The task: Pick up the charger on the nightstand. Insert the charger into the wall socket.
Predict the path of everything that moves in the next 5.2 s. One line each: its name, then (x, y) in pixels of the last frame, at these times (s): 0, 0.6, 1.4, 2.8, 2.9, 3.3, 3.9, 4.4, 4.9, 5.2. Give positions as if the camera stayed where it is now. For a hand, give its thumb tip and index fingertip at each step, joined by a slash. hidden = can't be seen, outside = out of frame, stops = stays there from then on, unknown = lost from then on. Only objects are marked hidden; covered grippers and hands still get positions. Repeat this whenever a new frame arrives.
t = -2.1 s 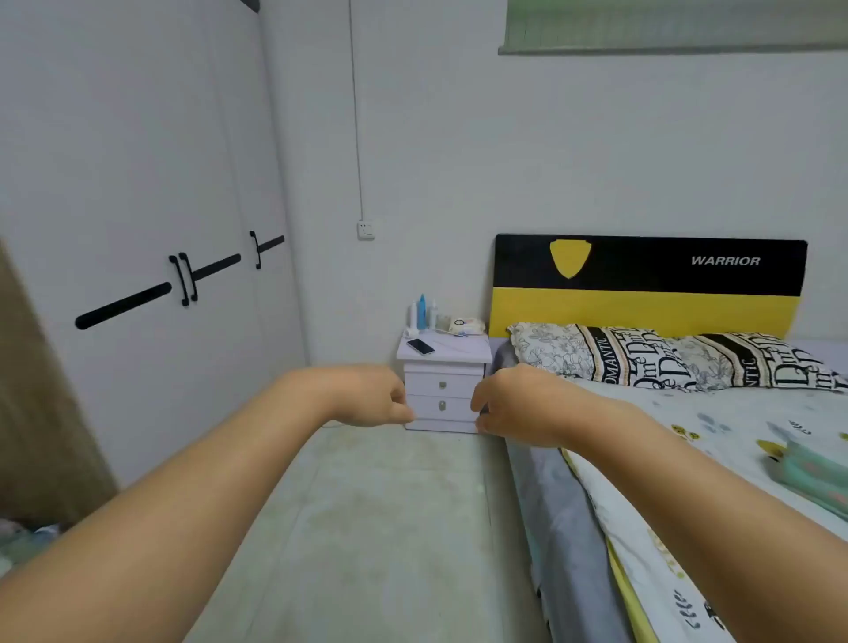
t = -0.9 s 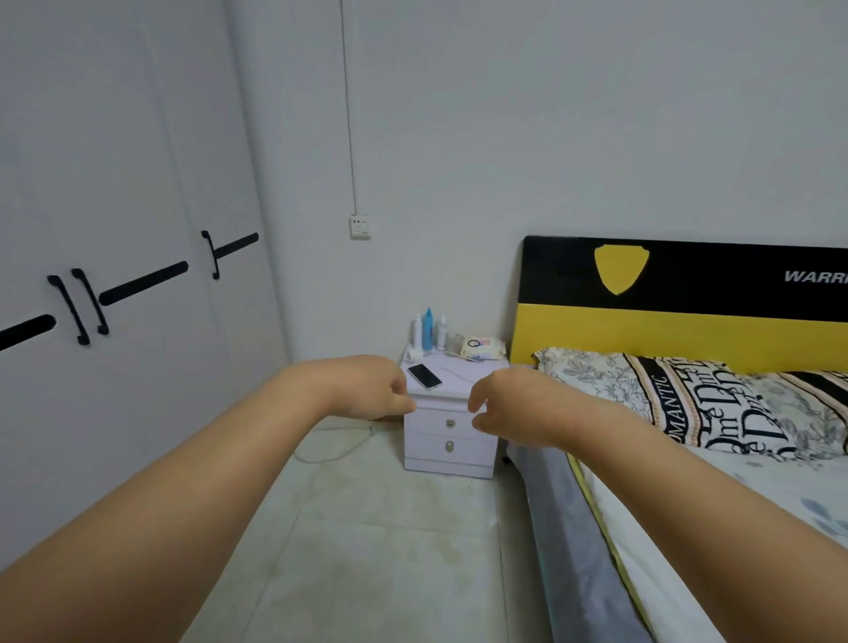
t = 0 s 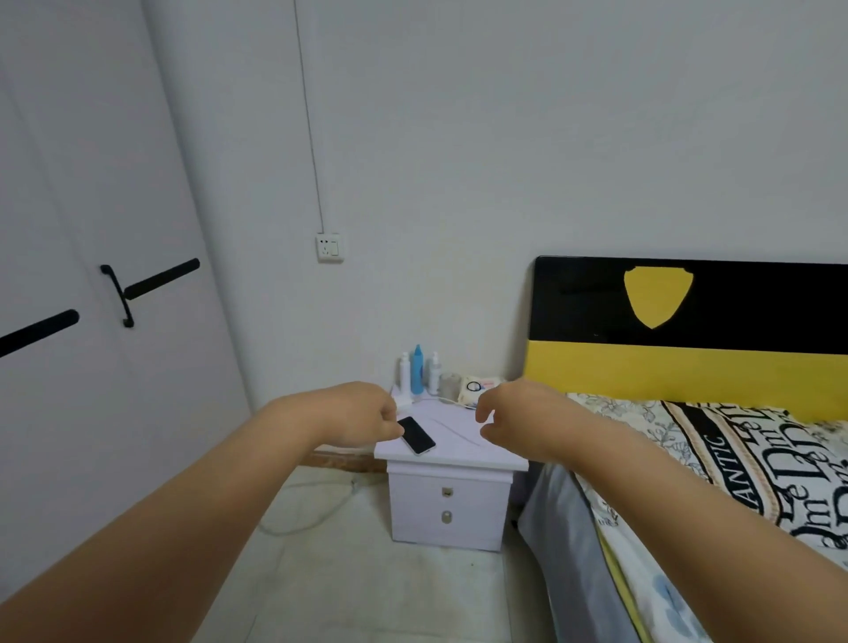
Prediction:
white charger plug: (403, 402) (403, 402) (403, 402) (403, 402) (403, 402) (400, 401) (400, 399) (387, 345) (364, 295) (344, 276)
white charging cable: (457, 432) (457, 432) (457, 432) (457, 432) (457, 432) (457, 432) (457, 432) (429, 369) (402, 311) (369, 286)
left hand: (403, 424)/(392, 427) (419, 351)/(408, 359) (406, 301)/(399, 309) (381, 359)/(380, 367) (381, 369)/(382, 375) (382, 395)/(381, 399) (378, 396)/(378, 400) (369, 352)/(369, 357) (353, 305)/(351, 308) (332, 284)/(331, 287)
right hand: (478, 417)/(469, 408) (467, 355)/(462, 355) (436, 301)/(436, 305) (407, 363)/(405, 365) (408, 370)/(405, 373) (405, 394)/(401, 386) (400, 395)/(399, 386) (383, 344)/(388, 335) (359, 294)/(368, 292) (337, 275)/(347, 277)

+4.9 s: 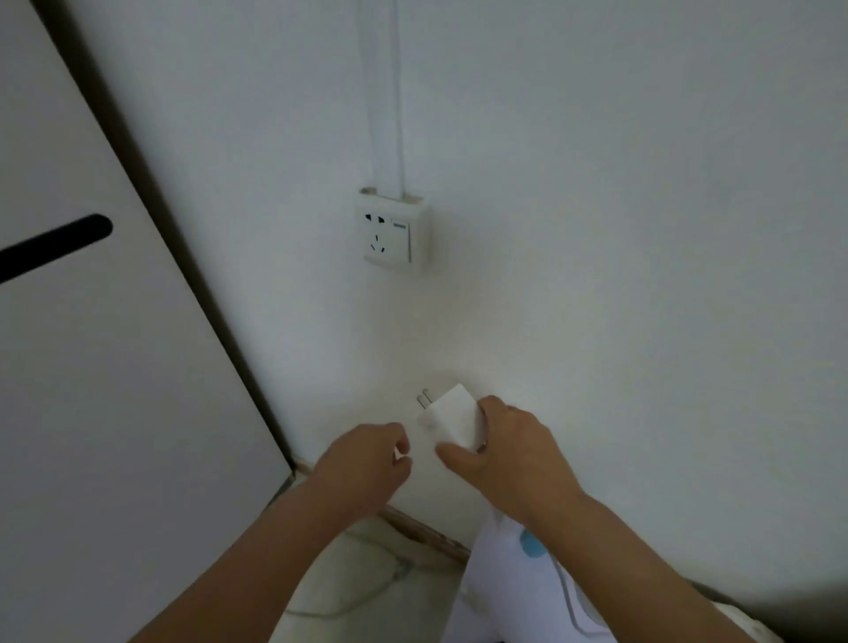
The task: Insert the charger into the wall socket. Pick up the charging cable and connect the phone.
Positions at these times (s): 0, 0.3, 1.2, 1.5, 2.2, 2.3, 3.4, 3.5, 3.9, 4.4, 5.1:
white charger plug: (453, 416) (402, 358) (370, 249) (366, 231) (356, 224) (357, 223) (360, 221) (356, 219) (357, 228) (357, 228) hidden
white charging cable: (572, 610) (494, 507) (382, 416) (389, 418) (414, 326) (416, 323) (413, 314) (343, 398) (365, 405) (376, 416) (333, 488)
left hand: (414, 443)/(410, 436) (361, 377)/(362, 371) (336, 289)/(318, 306) (334, 269)/(337, 303) (339, 268)/(331, 292) (341, 265)/(332, 289) (354, 247)/(342, 273) (348, 242)/(340, 269) (314, 281)/(319, 304) (307, 419)/(304, 429) (298, 550)/(300, 559)
right hand: (432, 437)/(467, 408) (372, 370)/(410, 362) (345, 245)/(344, 284) (342, 230)/(329, 269) (335, 227)/(326, 258) (340, 226)/(329, 257) (351, 213)/(336, 241) (350, 207)/(333, 242) (354, 219)/(338, 271) (356, 423)/(344, 430) (362, 589)/(350, 595)

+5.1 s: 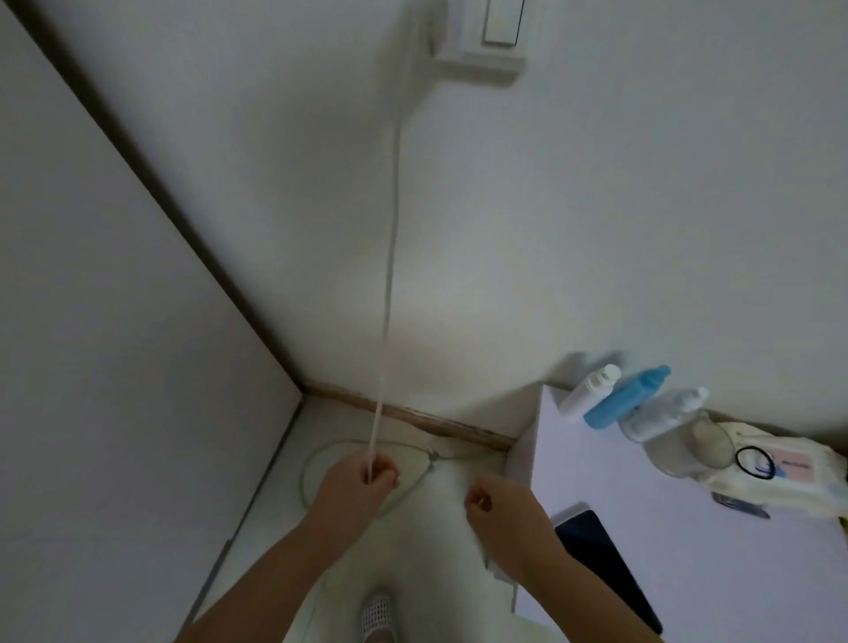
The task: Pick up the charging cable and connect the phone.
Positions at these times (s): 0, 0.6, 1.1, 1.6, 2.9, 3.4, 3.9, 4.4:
white charging cable: (379, 404) (366, 549) (339, 573) outside outside outside outside outside
black smartphone: (607, 567) (607, 567) (607, 567) (607, 567) (607, 567) (602, 578) (565, 553) (529, 521)
left hand: (390, 475)/(398, 483) (402, 579)/(420, 598) (291, 502)/(308, 524) (256, 546)/(263, 546) (610, 569)/(618, 596) (589, 560)/(547, 524) (541, 530)/(531, 529) (495, 480)/(503, 479)
right hand: (474, 499)/(466, 509) outside/(449, 612) outside (463, 599)/(452, 590) (638, 624)/(611, 623) (650, 619)/(633, 621) (638, 616)/(621, 622) (623, 592)/(608, 609)

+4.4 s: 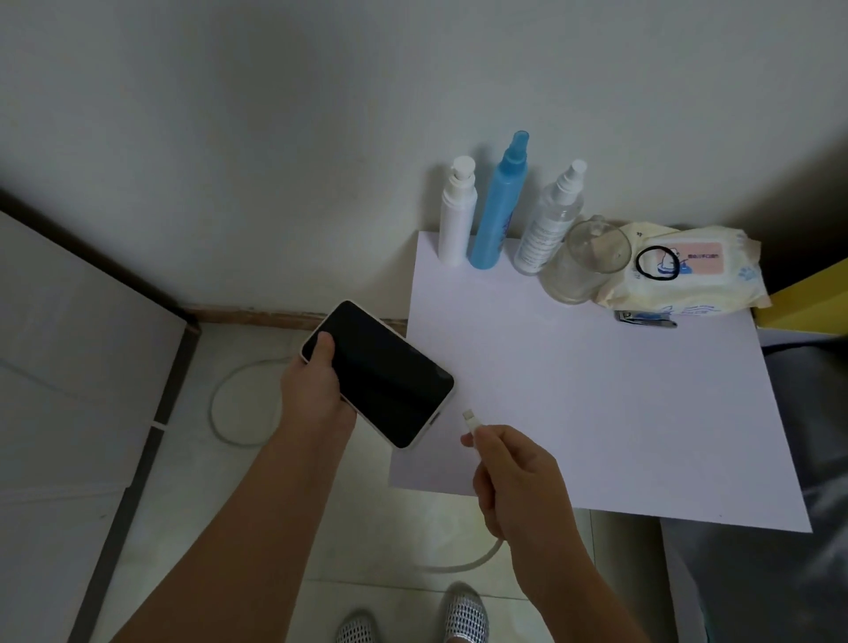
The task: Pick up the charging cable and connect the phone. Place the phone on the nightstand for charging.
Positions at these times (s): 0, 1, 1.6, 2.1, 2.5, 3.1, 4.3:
white charging cable: (450, 569) (431, 532) (249, 450) (253, 453) (264, 454) (467, 544) (438, 546)
black smartphone: (378, 374) (395, 356) (436, 384) (456, 386) (464, 395) (469, 396) (466, 405)
left hand: (332, 334)/(345, 332) (345, 307)/(349, 304) (405, 305)/(419, 301) (427, 340)/(448, 322) (427, 351)/(451, 327) (434, 359)/(464, 336) (426, 362)/(439, 357)
right hand: (478, 425)/(455, 448) (457, 414)/(439, 442) (491, 396)/(456, 372) (500, 410)/(483, 374) (507, 425)/(489, 385) (513, 424)/(491, 385) (501, 407)/(499, 392)

